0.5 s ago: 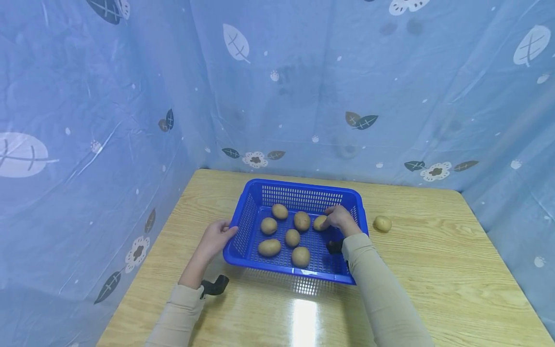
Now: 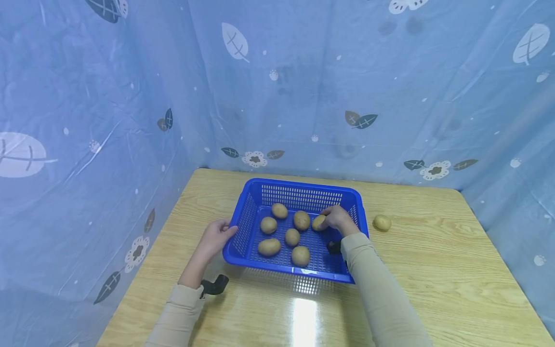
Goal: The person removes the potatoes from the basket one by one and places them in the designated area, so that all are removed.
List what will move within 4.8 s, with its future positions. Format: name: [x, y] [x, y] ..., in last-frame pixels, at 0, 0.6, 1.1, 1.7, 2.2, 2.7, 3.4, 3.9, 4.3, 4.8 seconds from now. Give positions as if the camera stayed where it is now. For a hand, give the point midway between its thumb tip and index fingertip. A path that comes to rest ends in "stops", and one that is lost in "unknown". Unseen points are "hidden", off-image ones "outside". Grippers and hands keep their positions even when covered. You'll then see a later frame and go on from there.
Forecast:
elongated light-yellow potato: [320, 223] [320, 224] [320, 224] [320, 222] [319, 220] [318, 215] [319, 208] [321, 205] [322, 202] [324, 201]
right hand: [322, 222] [321, 224] [321, 225] [319, 224] [318, 219] [317, 215] [319, 208] [321, 204] [322, 201] [323, 200]

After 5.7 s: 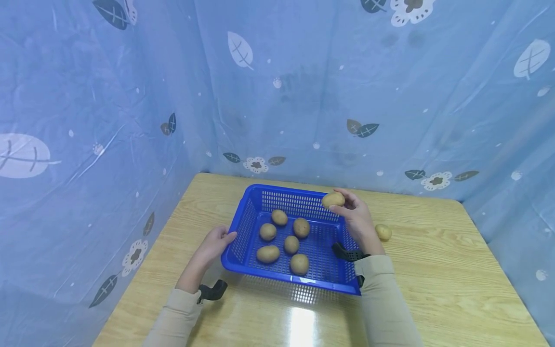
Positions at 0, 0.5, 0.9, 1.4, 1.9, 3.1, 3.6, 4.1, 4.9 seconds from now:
elongated light-yellow potato: [333, 200] [344, 199] [359, 202] [379, 206] [392, 215] [403, 234] stops
right hand: [335, 198] [346, 198] [360, 200] [382, 203] [395, 213] [407, 230] stops

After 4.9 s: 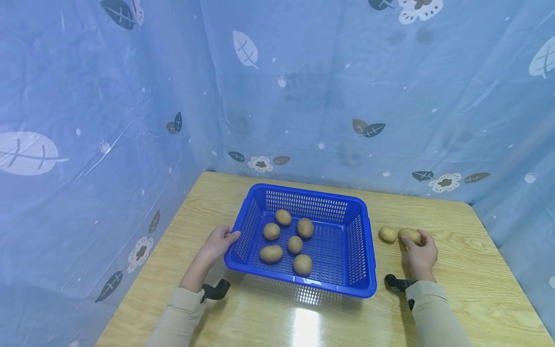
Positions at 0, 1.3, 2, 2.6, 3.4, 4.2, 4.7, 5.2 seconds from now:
right hand: [416, 233] [422, 236] [424, 236] [429, 237] [436, 230] [427, 201] [405, 186] [375, 182]

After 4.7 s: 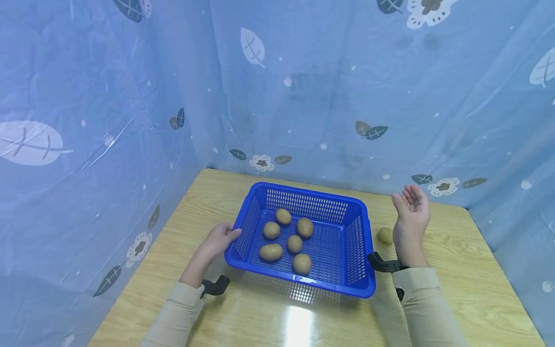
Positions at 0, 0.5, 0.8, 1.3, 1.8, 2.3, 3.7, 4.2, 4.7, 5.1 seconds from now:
right hand: [407, 189] [377, 184] [362, 181] [341, 181] [327, 188] [315, 200] [306, 224] stops

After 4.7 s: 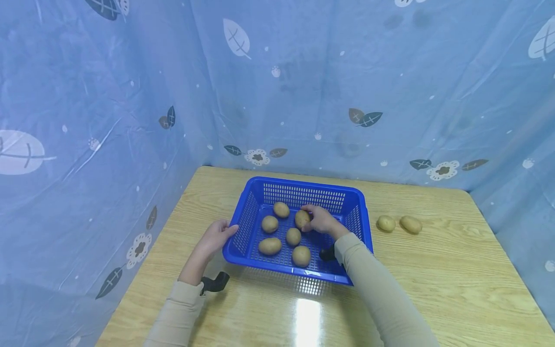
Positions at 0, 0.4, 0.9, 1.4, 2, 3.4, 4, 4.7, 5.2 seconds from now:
large round brown potato: [303, 220] [302, 220] [303, 218] [304, 214] [306, 207] [340, 196] [368, 196] [398, 210] [415, 220]
right hand: [303, 219] [302, 219] [303, 218] [304, 213] [306, 207] [340, 195] [369, 193] [401, 206] [419, 214]

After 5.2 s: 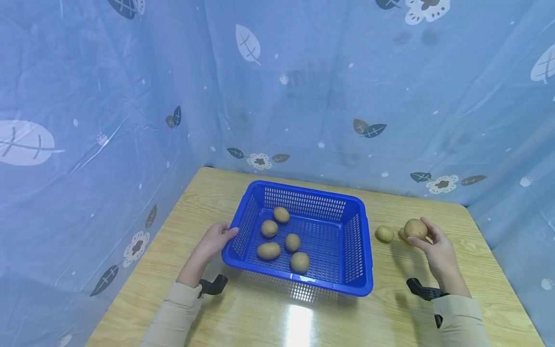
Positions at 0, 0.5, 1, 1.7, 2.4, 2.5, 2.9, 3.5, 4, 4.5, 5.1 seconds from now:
large round brown potato: [415, 230] [431, 235] [434, 241] stops
right hand: [419, 225] [434, 230] [440, 236] [440, 240] [442, 240] [442, 240] [444, 240] [446, 240] [453, 238] [446, 227] [421, 214]

